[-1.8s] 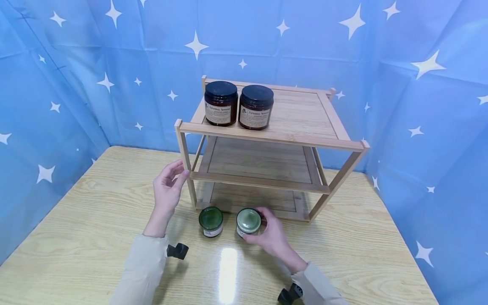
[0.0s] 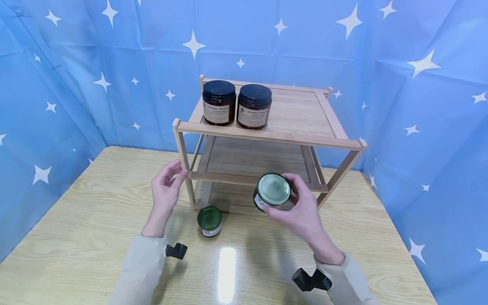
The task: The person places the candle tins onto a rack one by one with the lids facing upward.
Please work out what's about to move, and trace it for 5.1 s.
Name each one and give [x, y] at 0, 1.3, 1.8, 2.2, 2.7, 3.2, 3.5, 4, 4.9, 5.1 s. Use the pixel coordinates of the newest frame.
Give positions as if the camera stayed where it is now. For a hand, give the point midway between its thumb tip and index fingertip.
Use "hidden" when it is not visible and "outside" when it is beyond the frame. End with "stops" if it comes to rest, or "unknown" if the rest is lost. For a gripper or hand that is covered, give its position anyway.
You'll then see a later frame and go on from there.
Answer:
pale green candle jar with white label: [271, 192] [307, 159] [319, 133] [317, 119] [315, 105] [310, 103] [312, 102] [310, 103] [305, 104] [302, 107]
right hand: [278, 193] [310, 157] [321, 129] [320, 112] [318, 101] [312, 100] [316, 100] [314, 99] [309, 96] [306, 97]

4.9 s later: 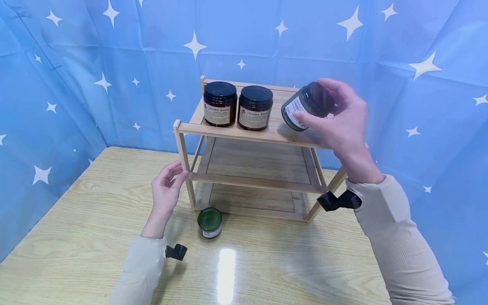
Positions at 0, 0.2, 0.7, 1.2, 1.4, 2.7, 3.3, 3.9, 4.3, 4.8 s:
pale green candle jar with white label: [307, 106] [303, 108] [298, 111] [294, 111] stops
right hand: [311, 97] [308, 99] [302, 101] [296, 102] [294, 102] [312, 105] [315, 123] [306, 154] [298, 170] [285, 187]

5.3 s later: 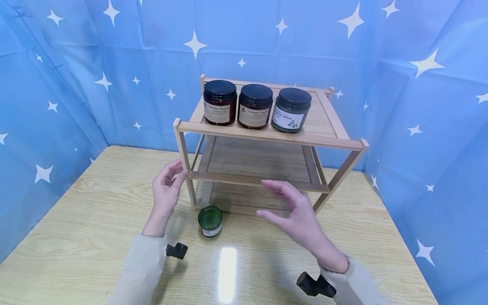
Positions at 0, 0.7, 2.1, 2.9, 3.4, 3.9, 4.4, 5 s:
dark green candle jar with white label: [210, 221] [210, 221] [210, 221] [211, 219] [212, 219] [213, 218] [218, 217] [232, 214]
right hand: [267, 199] [247, 210] [224, 217] [215, 221] [215, 221] [216, 219] [223, 218] [237, 214]

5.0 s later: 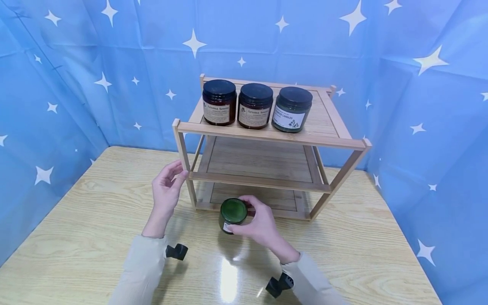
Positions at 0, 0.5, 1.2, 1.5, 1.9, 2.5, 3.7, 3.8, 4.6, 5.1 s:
dark green candle jar with white label: [233, 215] [248, 212] [273, 207] [283, 203] [297, 199] [331, 181] [360, 118] [359, 115] [361, 99] [358, 102]
right hand: [238, 215] [253, 212] [279, 206] [289, 203] [304, 198] [340, 181] [364, 114] [362, 109] [362, 97] [356, 98]

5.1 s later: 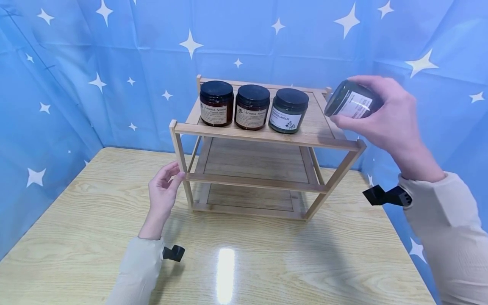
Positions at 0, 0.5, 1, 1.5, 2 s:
dark green candle jar with white label: [353, 103] [347, 105] [334, 109] [326, 112] hidden
right hand: [351, 99] [348, 106] [336, 108] [327, 113] unknown

